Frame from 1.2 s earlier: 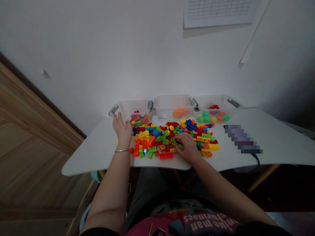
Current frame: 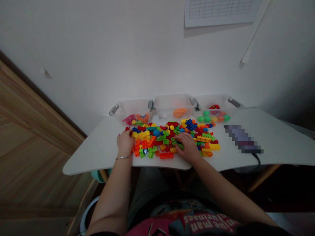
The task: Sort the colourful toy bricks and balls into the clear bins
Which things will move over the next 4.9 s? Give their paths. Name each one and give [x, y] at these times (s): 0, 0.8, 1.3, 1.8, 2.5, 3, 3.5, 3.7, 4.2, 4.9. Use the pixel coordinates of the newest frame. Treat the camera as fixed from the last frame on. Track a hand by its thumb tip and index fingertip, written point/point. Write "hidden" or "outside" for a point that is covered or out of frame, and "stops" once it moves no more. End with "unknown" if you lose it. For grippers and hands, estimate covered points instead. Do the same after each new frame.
red toy car base brick: [129, 130] [127, 123] [131, 108] [141, 115] stops
yellow toy car base brick: [143, 135] [143, 135] [143, 135] [143, 135] [143, 135] hidden hidden hidden hidden [144, 128]
left hand: [131, 136]/[132, 130] [131, 126]/[128, 121] [132, 115]/[130, 111] [137, 115]/[136, 112] [149, 135]/[146, 127] [158, 144]/[155, 134] [151, 141]/[149, 131] [150, 140]/[150, 129] [149, 144]/[141, 134] [149, 135]/[137, 126]

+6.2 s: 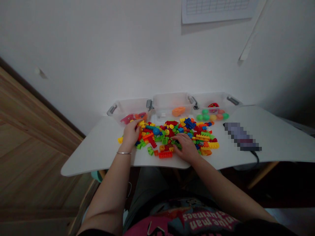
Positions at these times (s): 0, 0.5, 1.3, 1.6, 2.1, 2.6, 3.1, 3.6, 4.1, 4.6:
yellow toy car base brick: [140, 123] [129, 113] [135, 113] [134, 117] stops
red toy car base brick: [171, 123] [171, 123] [171, 123] [171, 123] [171, 123] [171, 123] [170, 122] [166, 121] [142, 107] [135, 109]
left hand: [139, 127]/[142, 120] [127, 118]/[119, 111] [131, 109]/[129, 113] unknown

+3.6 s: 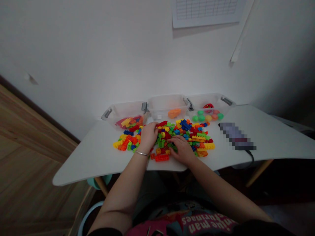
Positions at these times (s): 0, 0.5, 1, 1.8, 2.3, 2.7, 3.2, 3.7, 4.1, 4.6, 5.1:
red toy car base brick: [161, 124] [136, 111] [130, 113] [132, 121] stops
blue plastic ball: [152, 135] [152, 135] [152, 135] [155, 135] [160, 136] [171, 144] [177, 143] [206, 106] [207, 104] [190, 115] [190, 115]
left hand: [157, 129]/[159, 125] [134, 115]/[134, 112] [128, 113]/[127, 113] [154, 139]/[156, 130] [162, 140]/[158, 129] [170, 150]/[169, 138] [167, 150]/[167, 141] [166, 151]/[166, 140] [166, 150]/[166, 140] [166, 150]/[166, 140] [164, 148]/[166, 141]
right hand: [171, 148]/[167, 142] [171, 148]/[167, 142] [171, 148]/[167, 142] [171, 148]/[167, 142] [171, 147]/[167, 139] [172, 146]/[167, 141] [175, 145]/[171, 139] [202, 109]/[207, 102] [205, 106]/[206, 99] [200, 111]/[198, 106] [179, 135]/[176, 129]

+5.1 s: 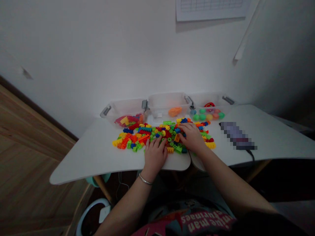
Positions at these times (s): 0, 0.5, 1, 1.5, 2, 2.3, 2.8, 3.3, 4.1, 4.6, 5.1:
dark blue toy car base brick: [185, 121] hidden hidden hidden hidden [186, 124] [189, 123] [168, 138] [162, 135] [121, 107] [135, 117]
left hand: [165, 147]/[166, 140] [166, 147]/[167, 140] [166, 148]/[166, 140] [165, 148]/[166, 140] [165, 147]/[166, 140] [165, 148]/[166, 140] [165, 148]/[165, 139] [164, 146]/[162, 134] [158, 141]/[156, 134] [123, 114]/[114, 109] [124, 114]/[125, 110]
right hand: [180, 134]/[177, 128] [173, 128]/[171, 122] [170, 126]/[170, 122] [169, 126]/[168, 123] [173, 127]/[173, 122] [189, 127]/[190, 122] [188, 125]/[187, 125] [175, 145]/[173, 146] [175, 144]/[174, 136] [176, 144]/[172, 137] [175, 144]/[170, 140]

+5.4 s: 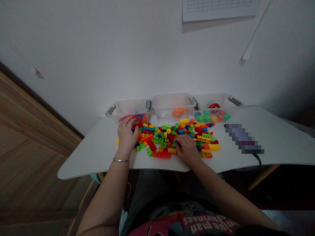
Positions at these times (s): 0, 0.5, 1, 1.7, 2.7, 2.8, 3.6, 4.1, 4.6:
small green toy brick: hidden hidden hidden hidden hidden hidden [159, 133] [126, 111] hidden
left hand: [137, 126]/[136, 119] [164, 152]/[163, 143] [161, 149]/[160, 139] [168, 147]/[166, 138] [168, 143]/[168, 143] [168, 143]/[168, 143] [161, 133]/[161, 129] [126, 111]/[125, 110] [129, 113]/[129, 111]

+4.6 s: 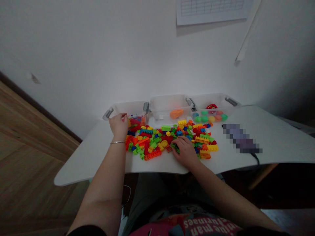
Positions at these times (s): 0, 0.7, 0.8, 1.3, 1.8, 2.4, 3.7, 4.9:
small yellow toy brick: hidden hidden hidden hidden hidden hidden [136, 112] [139, 120]
left hand: [126, 116]/[127, 115] [143, 129]/[144, 127] [142, 128]/[143, 127] [142, 130]/[144, 126] [138, 129]/[139, 127] [139, 130]/[138, 129] [135, 113]/[134, 110] [168, 149]/[170, 143]

